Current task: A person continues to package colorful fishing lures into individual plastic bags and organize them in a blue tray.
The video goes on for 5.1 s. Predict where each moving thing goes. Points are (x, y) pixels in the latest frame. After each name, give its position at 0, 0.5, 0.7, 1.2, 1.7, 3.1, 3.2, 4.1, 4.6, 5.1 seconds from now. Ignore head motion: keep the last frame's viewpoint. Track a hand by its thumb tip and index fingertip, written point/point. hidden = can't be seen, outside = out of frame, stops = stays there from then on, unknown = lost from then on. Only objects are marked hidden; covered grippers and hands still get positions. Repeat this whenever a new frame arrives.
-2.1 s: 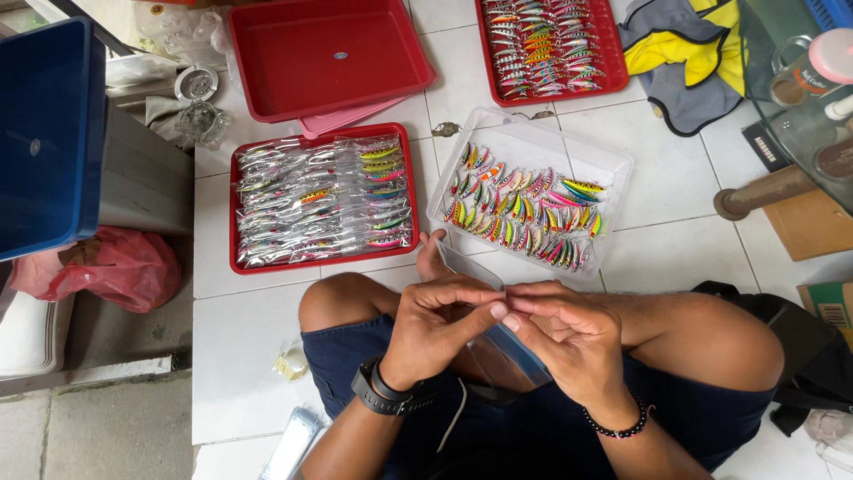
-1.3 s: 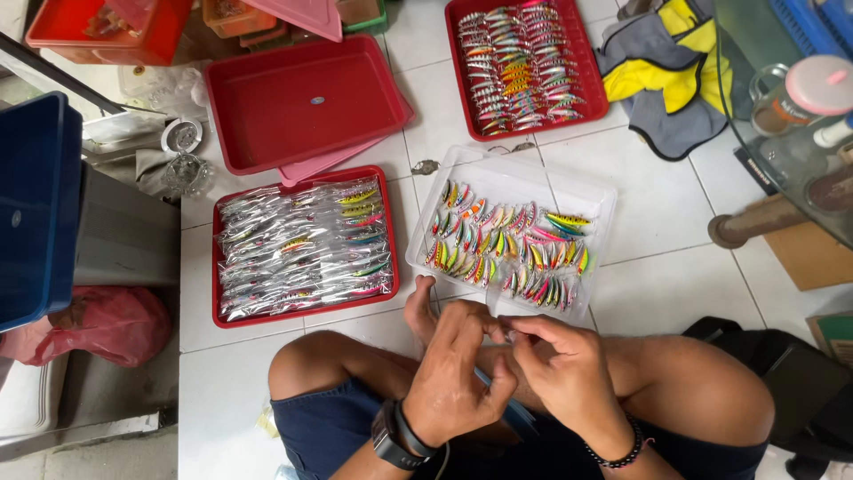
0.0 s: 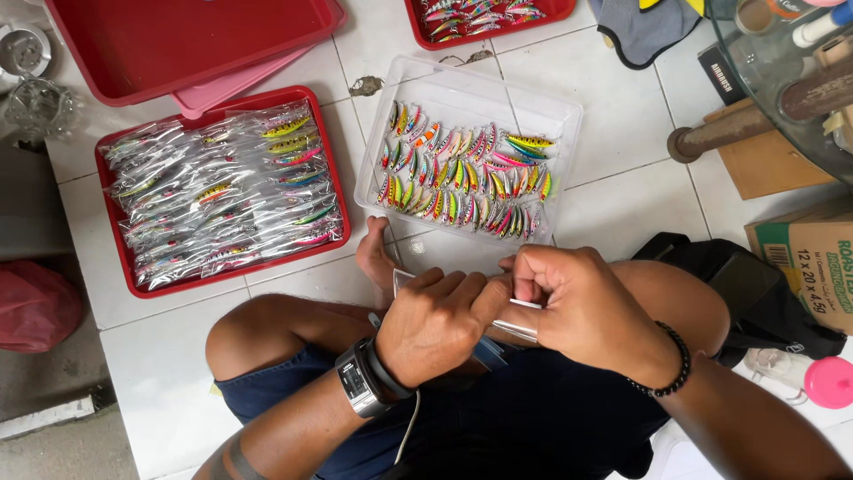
clear plastic bag: (480, 308) (475, 221) (491, 201) (518, 235) (532, 288) (404, 298) (398, 305) (419, 317) (428, 302) (463, 330)
yellow black-spotted lure with orange belly: (530, 140) (530, 140) (531, 146) (545, 117) (558, 123) (558, 224) (558, 247) (400, 315) (468, 283) (447, 346)
left hand: (496, 294)/(503, 286) (569, 325)/(557, 324) (531, 285)/(573, 303) (561, 321)/(598, 321) (583, 387)/(608, 387) (470, 315)/(393, 297) (465, 323)/(391, 301) (496, 341)/(401, 296) (454, 354)/(439, 260) (472, 371)/(496, 277)
right hand: (487, 311)/(521, 301) (557, 135)/(550, 135) (562, 145)/(548, 146) (572, 127)/(564, 123) (576, 123)/(573, 118) unknown

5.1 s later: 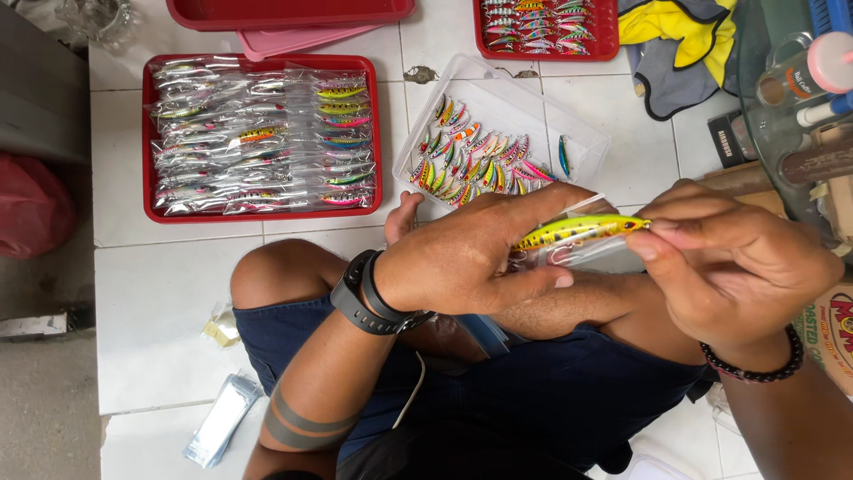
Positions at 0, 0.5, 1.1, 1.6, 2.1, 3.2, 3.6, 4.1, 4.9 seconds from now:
clear plastic bag: (566, 240) (586, 246) (510, 221) (372, 225) (249, 72) (252, 78) stops
yellow black-spotted lure with orange belly: (580, 231) (580, 234) (514, 217) hidden hidden hidden (253, 80) stops
stack of clear plastic bags: (484, 333) (484, 333) (484, 333) (484, 333) (484, 333) (455, 300) (447, 294) (475, 310) (464, 297)
clear plastic bag: hidden hidden hidden hidden hidden hidden hidden (465, 299) (441, 301)
left hand: (563, 280)/(596, 206) (618, 249)/(644, 230) (543, 239)/(567, 215) (387, 212)/(397, 199) (237, 55)/(243, 69) (266, 75)/(263, 54) (318, 167)/(316, 154) (455, 286)/(456, 269) (431, 298)/(433, 284)
right hand: (627, 227)/(667, 232) (676, 225)/(633, 217) (564, 229)/(541, 216) (406, 195)/(412, 195) (348, 179)/(344, 154) (459, 328)/(463, 288) (467, 305)/(468, 306) (475, 296)/(473, 293) (479, 319)/(484, 309)

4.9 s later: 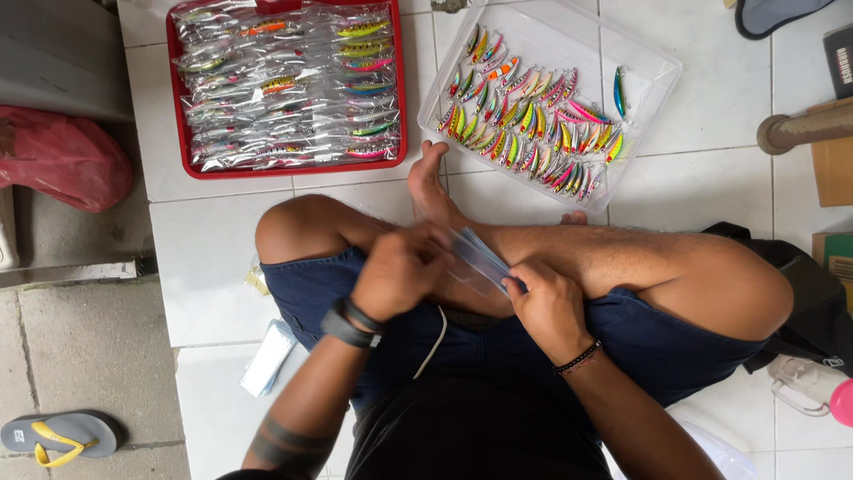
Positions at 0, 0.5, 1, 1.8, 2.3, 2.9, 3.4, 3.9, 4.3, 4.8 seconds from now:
stack of clear plastic bags: (485, 263) (507, 267) stops
clear plastic bag: (464, 264) (483, 216) (555, 209) (583, 225) (600, 225) (603, 215) (566, 278) (511, 227) (517, 232) (531, 237)
left hand: (451, 262)/(454, 248) (456, 230)/(387, 171) (541, 250)/(542, 231) (564, 273)/(561, 247) (579, 277)/(580, 257) (587, 242)/(576, 243) (595, 276)/(604, 230) (560, 240)/(565, 238) (579, 231)/(576, 227) (576, 240)/(584, 236)
right hand: (506, 283)/(511, 272) (526, 245)/(531, 236) (547, 256)/(554, 230) (571, 278)/(570, 253) (586, 285)/(592, 253) (602, 237)/(602, 238) (568, 278)/(579, 278) (565, 266)/(575, 255) (570, 264)/(584, 263) (572, 258)/(603, 264)

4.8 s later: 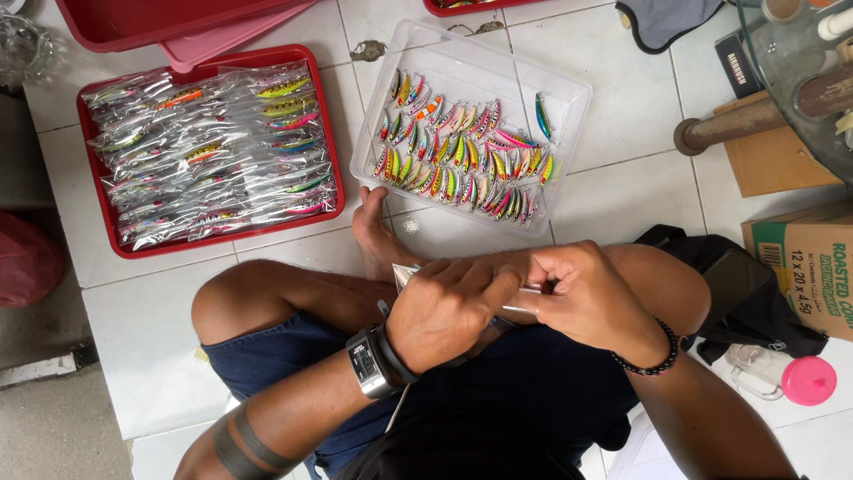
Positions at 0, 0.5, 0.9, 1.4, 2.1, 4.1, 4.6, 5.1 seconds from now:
clear plastic bag: (460, 284) (525, 329) (482, 253) (505, 263) (457, 274) (467, 284) (472, 284) (475, 296)
pink rainbow fishing lure: (514, 139) (514, 139) (518, 141) (523, 138) (639, 133) hidden (704, 199) (622, 252)
left hand: (500, 286)/(508, 280) (518, 306)/(534, 289) (525, 362)/(583, 364) (530, 388)/(525, 406) (483, 286)/(457, 254) (473, 309)/(449, 266) (479, 314)/(457, 262) (484, 329)/(466, 267)
right hand: (506, 297)/(535, 300) (555, 133)/(562, 123) (545, 147)/(539, 145) (547, 147)/(539, 138) (724, 128)/(717, 109) unknown

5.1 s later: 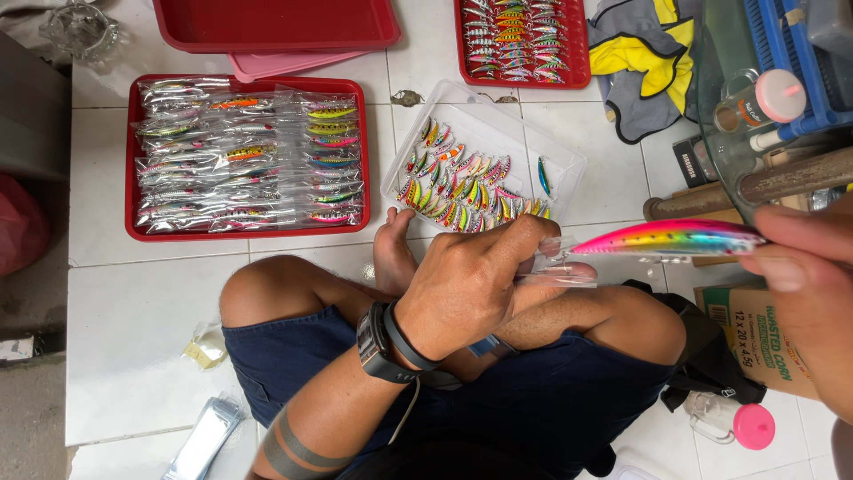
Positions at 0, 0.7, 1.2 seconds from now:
clear plastic bag: (556, 263) (573, 271) (581, 271)
pink rainbow fishing lure: (666, 240) (621, 245) (613, 245)
left hand: (564, 287)/(547, 241) (586, 294)/(562, 241) (599, 293)/(570, 237)
right hand: (767, 257)/(755, 219) (695, 245)/(685, 208) (689, 254)/(698, 218)

